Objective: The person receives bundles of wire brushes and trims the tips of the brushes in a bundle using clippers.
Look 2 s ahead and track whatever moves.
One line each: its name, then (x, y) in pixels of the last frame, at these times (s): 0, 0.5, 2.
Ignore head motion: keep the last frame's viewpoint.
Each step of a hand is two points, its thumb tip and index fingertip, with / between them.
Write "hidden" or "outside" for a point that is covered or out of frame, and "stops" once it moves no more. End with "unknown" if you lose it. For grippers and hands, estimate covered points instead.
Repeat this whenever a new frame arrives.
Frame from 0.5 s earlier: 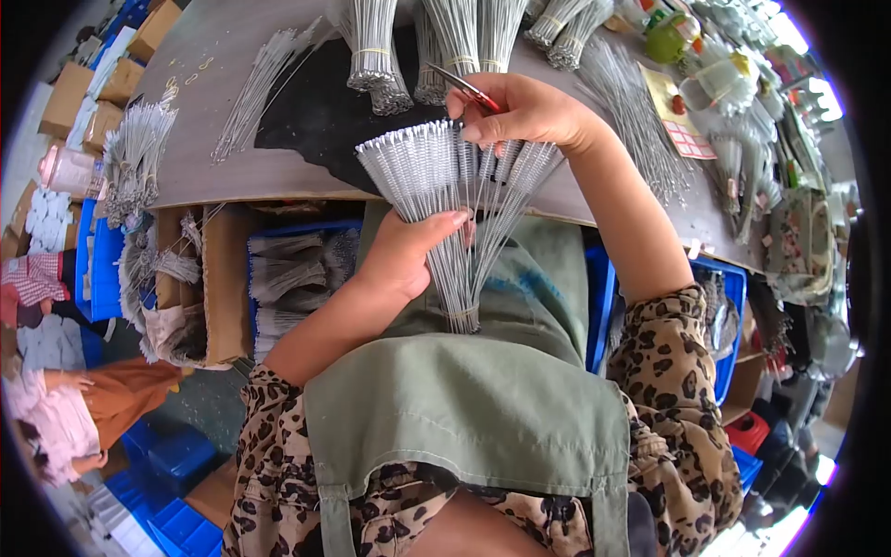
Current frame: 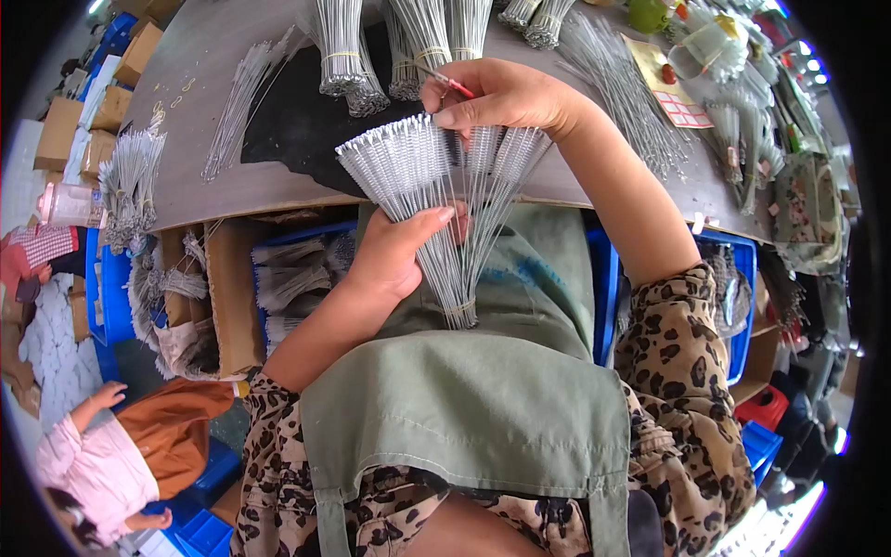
red-handled clippers: (451, 85) (452, 88) (474, 85)
right hand: (438, 130)/(447, 118) (449, 128)/(454, 121) (466, 135)/(465, 121)

